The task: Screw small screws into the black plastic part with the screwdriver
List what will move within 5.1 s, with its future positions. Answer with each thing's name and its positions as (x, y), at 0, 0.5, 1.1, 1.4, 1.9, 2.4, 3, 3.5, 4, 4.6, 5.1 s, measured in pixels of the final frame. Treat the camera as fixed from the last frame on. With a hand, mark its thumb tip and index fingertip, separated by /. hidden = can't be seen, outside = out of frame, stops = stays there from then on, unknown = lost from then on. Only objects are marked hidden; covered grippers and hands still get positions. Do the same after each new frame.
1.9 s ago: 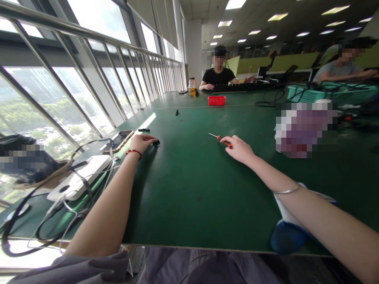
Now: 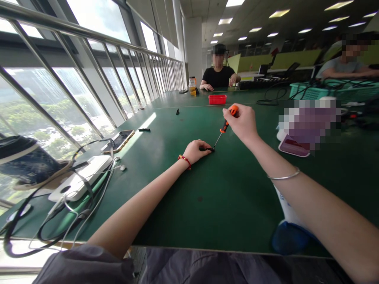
right hand: (224, 110)/(230, 119) (220, 113)/(226, 122) (220, 114)/(223, 117) (220, 113)/(224, 119) (221, 113)/(224, 118) (221, 117)/(220, 115) (219, 115)/(222, 119) (219, 117)/(221, 118) (220, 115)/(222, 121) (219, 113)/(223, 119) (219, 120)/(220, 117)

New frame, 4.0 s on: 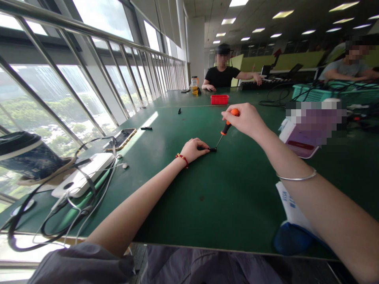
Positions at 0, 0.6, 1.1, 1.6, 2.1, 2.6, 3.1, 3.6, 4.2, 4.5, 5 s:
orange and black screwdriver: (227, 127) (227, 126) (226, 126) (226, 127) (222, 129) (223, 129) (222, 129) (221, 129) stops
right hand: (223, 115)/(225, 121) (222, 113)/(226, 119) (222, 120)/(224, 117) (222, 116)/(226, 120) (219, 117)/(223, 123) (220, 117)/(223, 122) (219, 119)/(221, 116) (217, 120)/(221, 116) (212, 114)/(219, 121) (210, 113)/(216, 121) (212, 117)/(215, 117)

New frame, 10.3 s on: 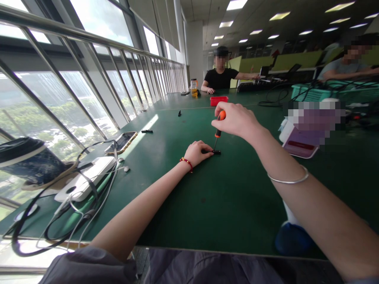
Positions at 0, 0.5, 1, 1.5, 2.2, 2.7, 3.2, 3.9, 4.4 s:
orange and black screwdriver: (219, 130) (217, 130) (221, 130) (228, 128) stops
right hand: (213, 123)/(216, 118) (211, 119)/(216, 124) (217, 120)/(220, 122) (225, 117)/(227, 121) (224, 117)/(228, 121) (224, 116)/(228, 121) (222, 115)/(226, 121) (222, 118)/(225, 119) (223, 113)/(229, 120)

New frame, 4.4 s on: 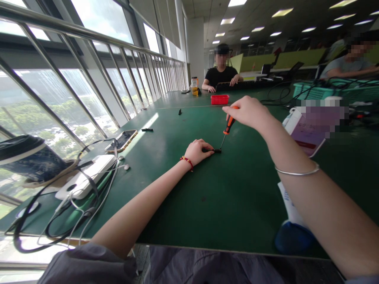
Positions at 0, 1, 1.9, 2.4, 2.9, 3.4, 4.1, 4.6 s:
orange and black screwdriver: (229, 125) (229, 126) (228, 127) (230, 129) (230, 128) (229, 127) (230, 129) (244, 136)
right hand: (224, 110)/(230, 118) (224, 112)/(230, 119) (224, 115)/(228, 120) (225, 115)/(231, 120) (225, 121)/(229, 118) (222, 114)/(230, 120) (227, 123)/(229, 122) (249, 140)/(246, 137)

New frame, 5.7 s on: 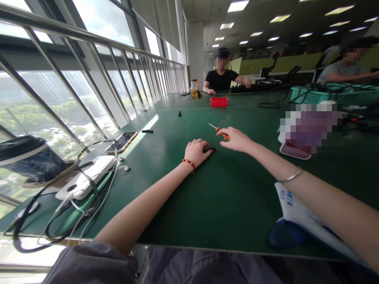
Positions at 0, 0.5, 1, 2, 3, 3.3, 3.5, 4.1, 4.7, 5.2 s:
orange and black screwdriver: (220, 132) (216, 146) stops
right hand: (222, 143)/(218, 135) (215, 152)/(215, 150) stops

